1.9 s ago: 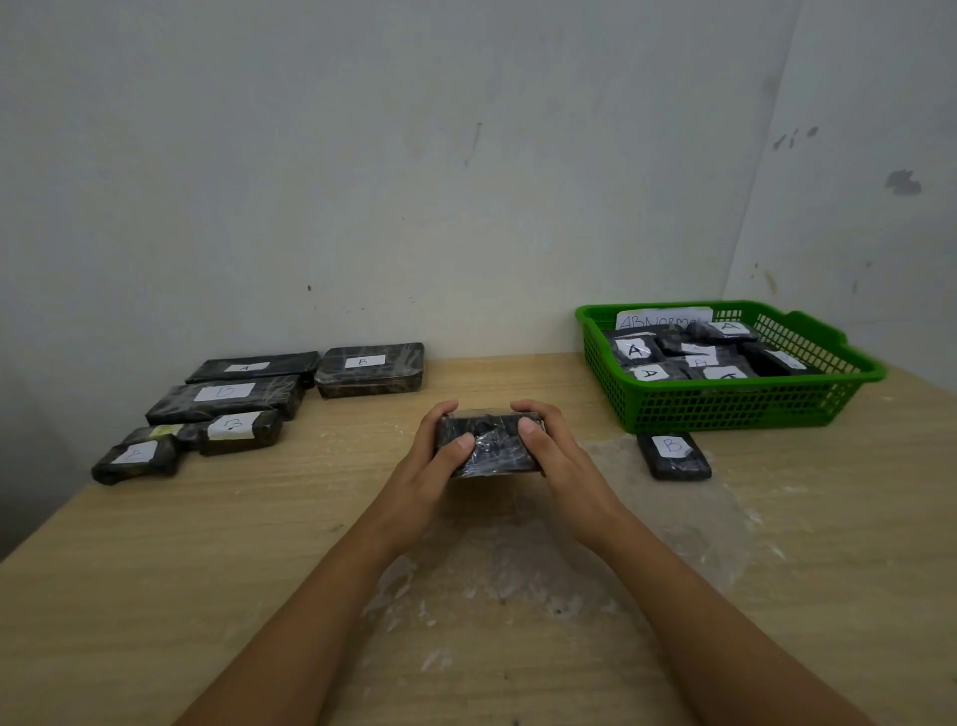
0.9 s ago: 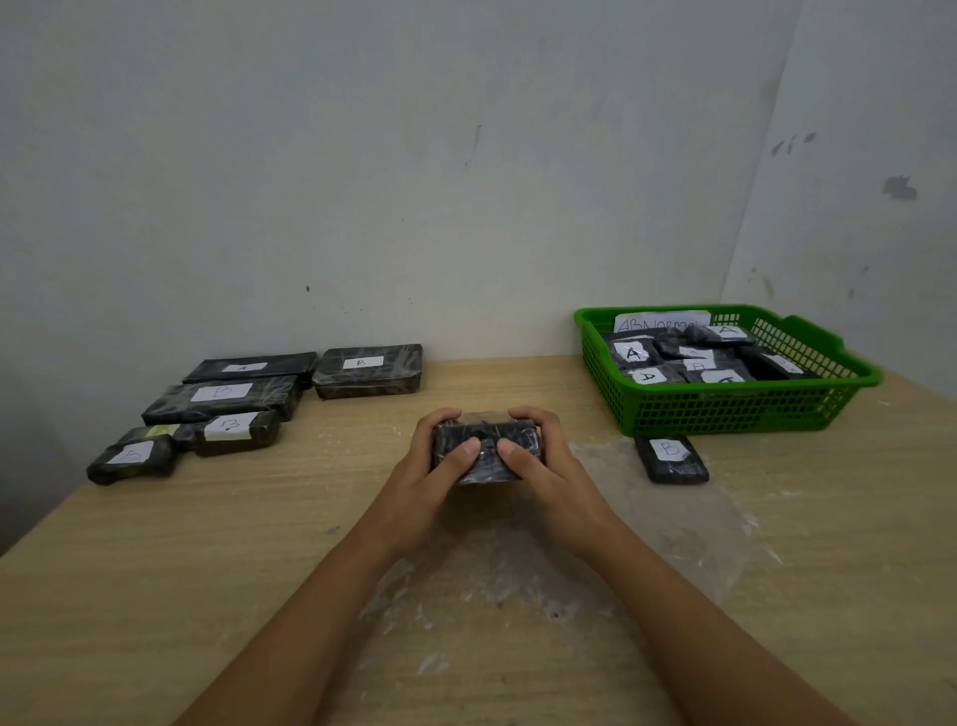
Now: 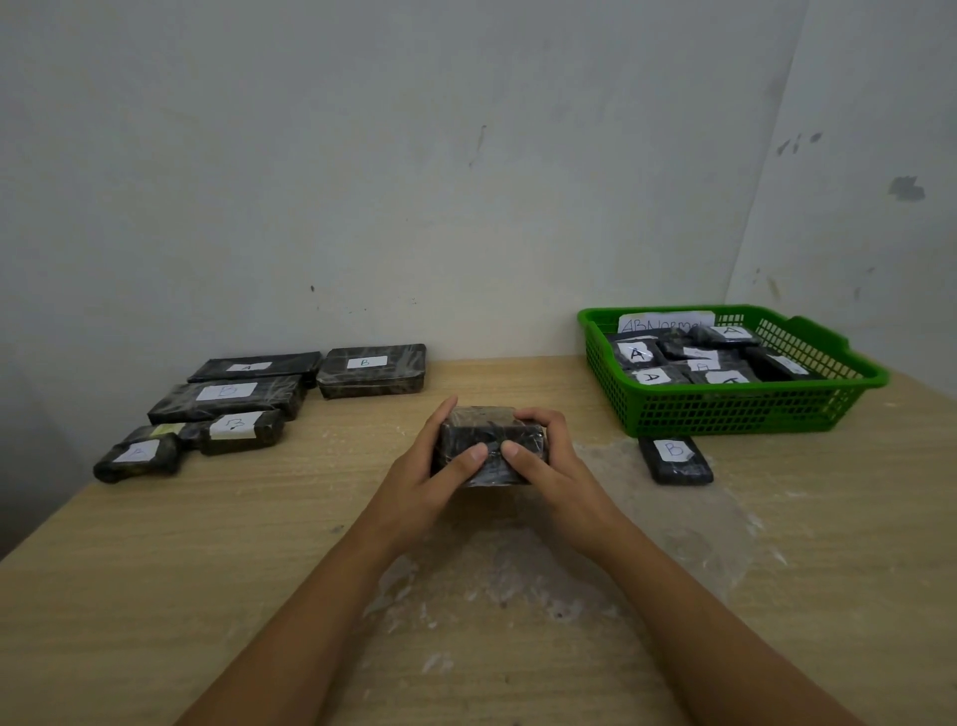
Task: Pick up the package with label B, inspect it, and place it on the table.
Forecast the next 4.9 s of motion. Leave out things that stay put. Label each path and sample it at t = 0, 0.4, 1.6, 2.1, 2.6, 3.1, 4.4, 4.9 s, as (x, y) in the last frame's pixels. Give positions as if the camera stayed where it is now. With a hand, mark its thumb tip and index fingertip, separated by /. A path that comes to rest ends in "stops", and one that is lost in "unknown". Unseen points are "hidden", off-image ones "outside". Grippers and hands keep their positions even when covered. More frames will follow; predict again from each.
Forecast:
black wrapped package with yellow-edged B label: (492, 446) (493, 448) (493, 436) (505, 425) (488, 432) (498, 443) stops
left hand: (484, 445)/(458, 391) (481, 448)/(462, 396) (461, 432)/(422, 399) (454, 401)/(461, 394) (470, 410)/(454, 400) (484, 432)/(465, 416) (480, 425)/(471, 417) (485, 427)/(474, 419)
right hand: (506, 442)/(513, 415) (521, 429)/(514, 419) (522, 438)/(535, 403) (530, 443)/(548, 377) (506, 436)/(520, 388) (524, 424)/(522, 427) (521, 430)/(524, 426) (504, 441)/(524, 423)

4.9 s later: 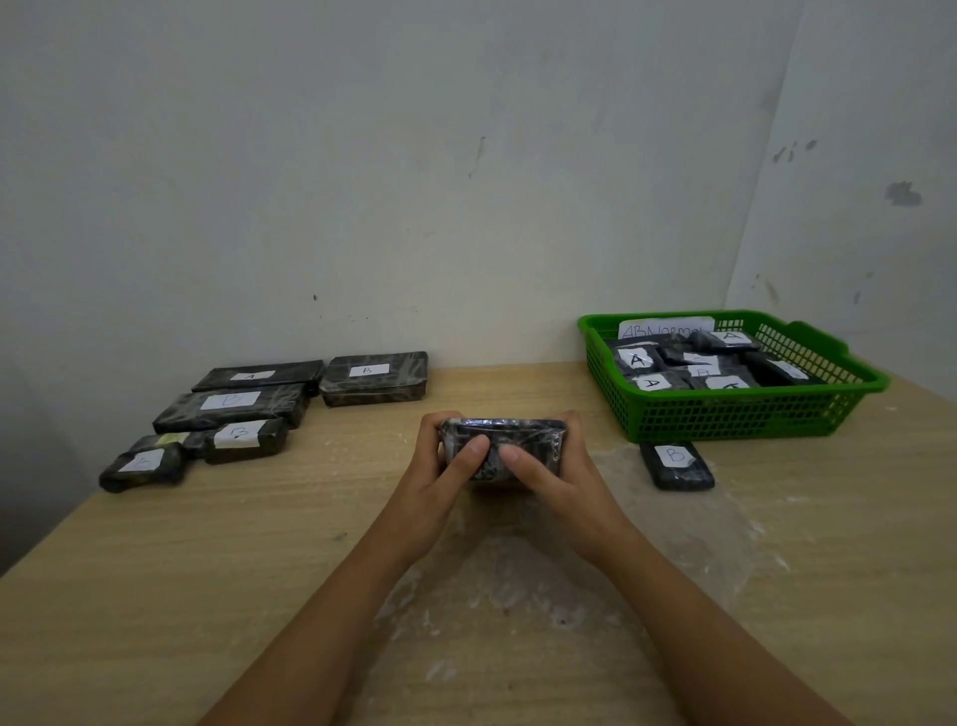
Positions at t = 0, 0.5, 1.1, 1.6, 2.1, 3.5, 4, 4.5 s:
black wrapped package with yellow-edged B label: (501, 451) (503, 449) (490, 445) (514, 463) (524, 454) (797, 461) stops
left hand: (486, 435)/(476, 426) (481, 432)/(474, 422) (460, 415)/(457, 415) (454, 459)/(477, 423) (483, 448)/(467, 436) (578, 472)/(555, 448) (573, 476)/(553, 461) (452, 459)/(432, 441)
right hand: (506, 448)/(525, 430) (522, 437)/(529, 435) (492, 466)/(512, 422) (552, 424)/(567, 419) (568, 413)/(585, 411) (882, 447)/(876, 457) (907, 433)/(923, 439) (533, 450)/(542, 443)

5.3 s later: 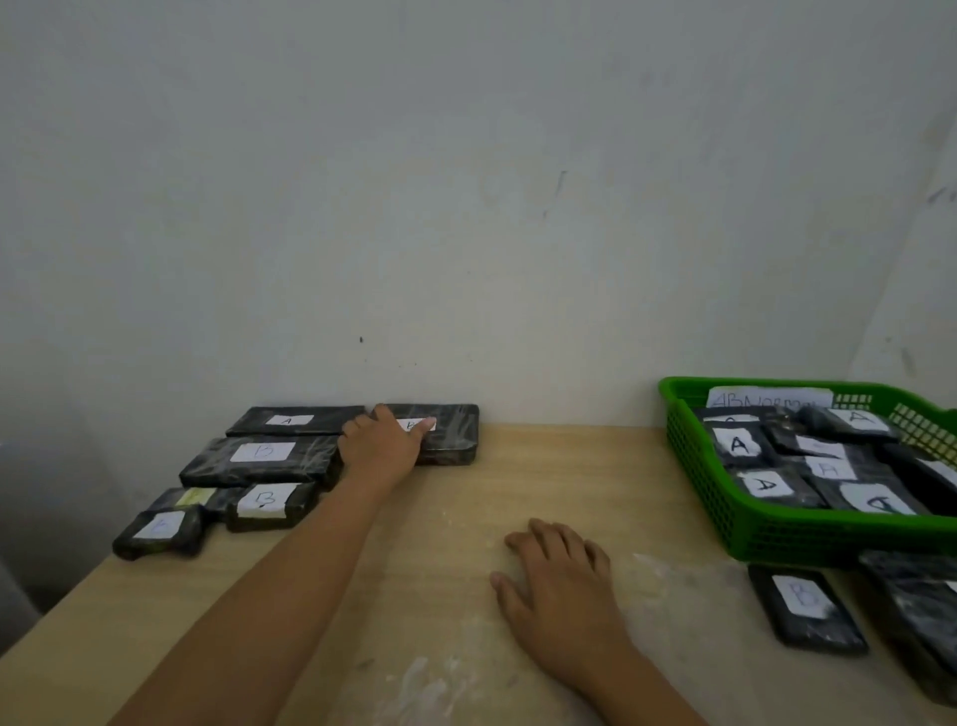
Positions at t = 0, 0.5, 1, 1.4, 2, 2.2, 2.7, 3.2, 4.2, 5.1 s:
black wrapped package with green B on white label: (423, 433) (450, 436) (581, 524) (581, 563) (576, 573) (579, 577) (581, 584) (577, 590) (568, 589) (585, 545)
left hand: (429, 415)/(375, 411) (446, 443)/(391, 423) (533, 526)/(510, 496) (560, 575)/(528, 524) (552, 570)/(524, 527) (557, 575)/(527, 531) (563, 575)/(532, 534) (551, 558)/(530, 534) (533, 543)/(528, 533) (541, 572)/(519, 527)
right hand: (501, 573)/(503, 536) (498, 574)/(502, 540) (624, 518)/(658, 489) (618, 570)/(638, 528) (597, 569)/(627, 538) (596, 568)/(631, 544) (593, 566)/(642, 534) (600, 557)/(645, 539) (633, 538)/(643, 543) (639, 544)/(646, 504)

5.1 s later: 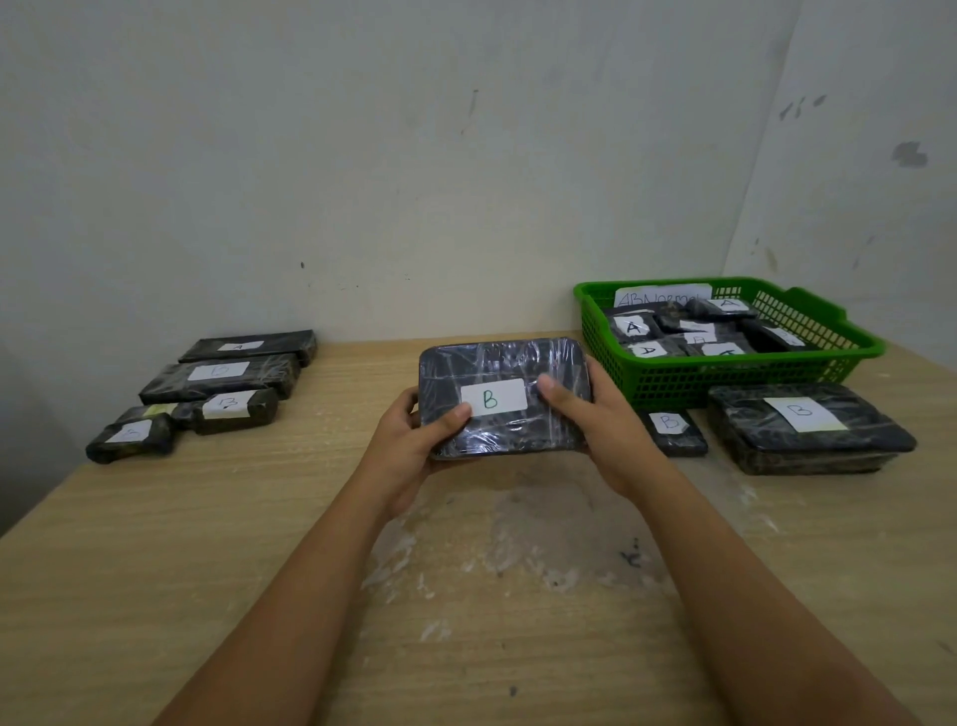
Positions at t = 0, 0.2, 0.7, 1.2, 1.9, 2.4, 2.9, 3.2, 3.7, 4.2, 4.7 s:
black wrapped package with green B on white label: (504, 398) (502, 393) (501, 403) (499, 409) (500, 426) (505, 425) (481, 409) (477, 415) (497, 405) stops
left hand: (467, 414)/(451, 392) (468, 411)/(449, 386) (490, 433)/(451, 394) (484, 416)/(450, 390) (477, 398)/(454, 389) (469, 393)/(459, 390) (441, 388)/(445, 399) (429, 391)/(434, 401) (449, 382)/(448, 377) (453, 391)/(457, 393) (469, 398)/(452, 399)
right hand: (535, 375)/(548, 359) (524, 415)/(549, 359) (506, 430)/(552, 363) (522, 402)/(548, 368) (509, 403)/(558, 376) (525, 389)/(564, 376) (518, 399)/(545, 351) (502, 445)/(510, 384) (536, 378)/(540, 375) (546, 370)/(552, 376) (531, 382)/(544, 379)

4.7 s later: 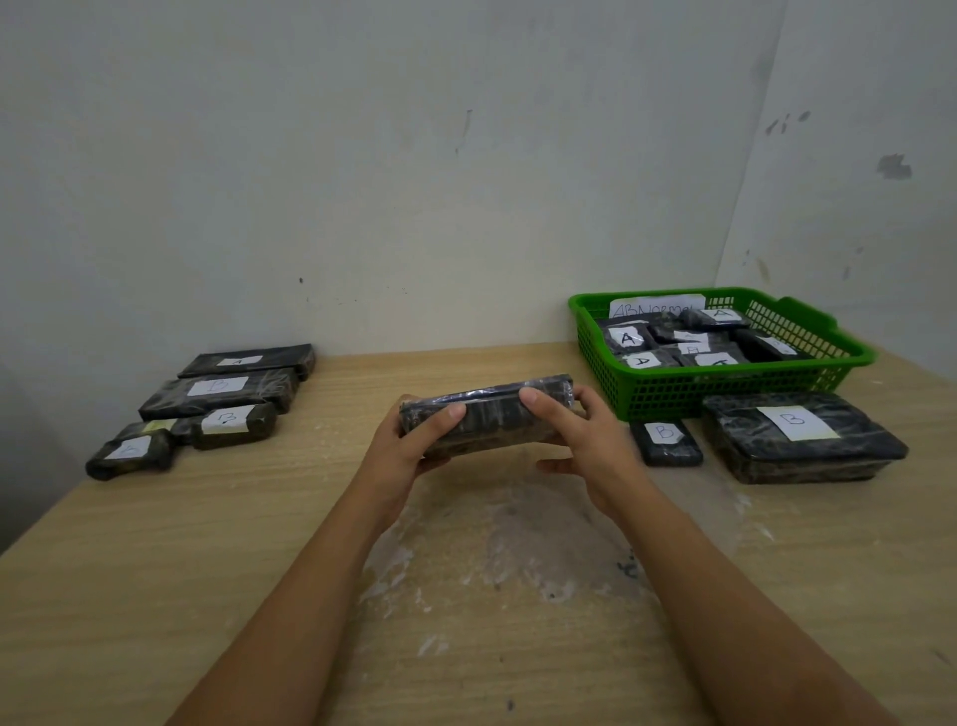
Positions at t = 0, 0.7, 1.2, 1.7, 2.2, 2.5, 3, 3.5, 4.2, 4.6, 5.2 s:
black wrapped package with green B on white label: (487, 416) (496, 420) (503, 418) (509, 417) (498, 413) (497, 412) (494, 411) (487, 411) (503, 418) (495, 431) (491, 431)
left hand: (465, 411)/(448, 412) (474, 416)/(450, 421) (466, 409)/(465, 417) (461, 408)/(470, 409) (473, 410)/(458, 413) (471, 411)/(452, 418) (466, 410)/(443, 419) (444, 400)/(446, 395) (465, 403)/(459, 388) (450, 405)/(453, 404) (452, 415)/(450, 403)
right hand: (526, 395)/(540, 391) (501, 408)/(539, 393) (507, 405)/(555, 380) (512, 402)/(563, 376) (502, 406)/(552, 377) (505, 402)/(552, 375) (517, 399)/(551, 374) (543, 389)/(536, 387) (555, 367)/(562, 408) (541, 370)/(545, 405) (525, 388)/(531, 398)

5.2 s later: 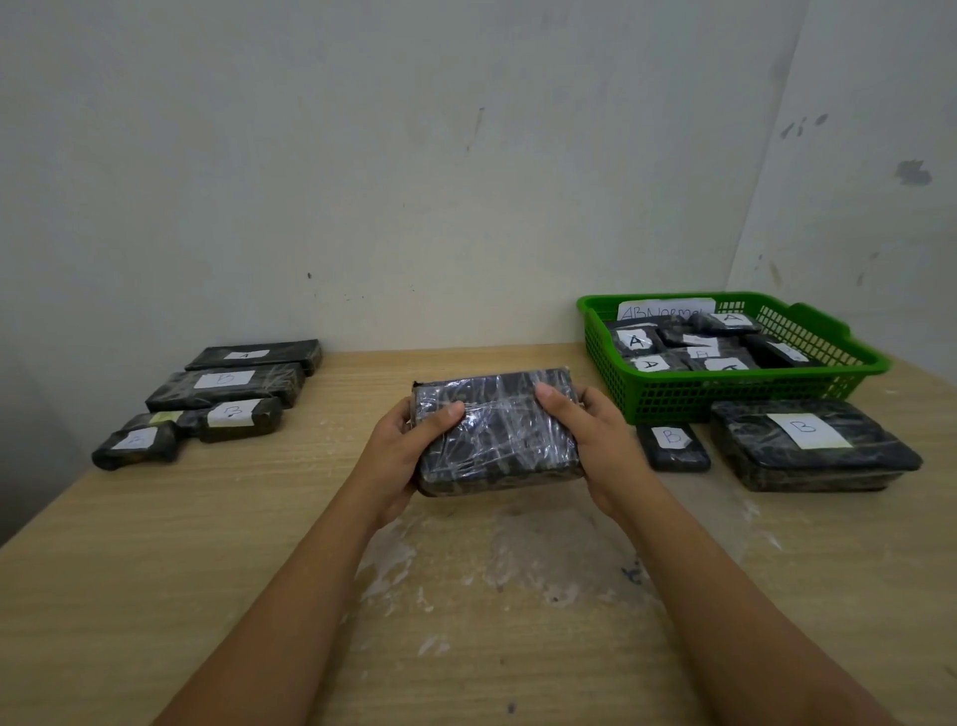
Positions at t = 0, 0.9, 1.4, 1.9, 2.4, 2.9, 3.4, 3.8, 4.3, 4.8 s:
left hand: (457, 414)/(456, 402) (480, 453)/(456, 412) (486, 461)/(453, 408) (486, 459)/(453, 404) (474, 456)/(452, 400) (480, 429)/(454, 402) (480, 414)/(461, 401) (460, 396)/(459, 401) (459, 395)/(455, 401) (438, 387)/(445, 399)
right hand: (533, 388)/(538, 399) (518, 437)/(536, 406) (499, 454)/(542, 400) (492, 447)/(543, 395) (516, 444)/(545, 398) (497, 426)/(551, 396) (513, 397)/(558, 395) (512, 397)/(558, 395) (517, 398)/(545, 400) (527, 399)/(530, 399)

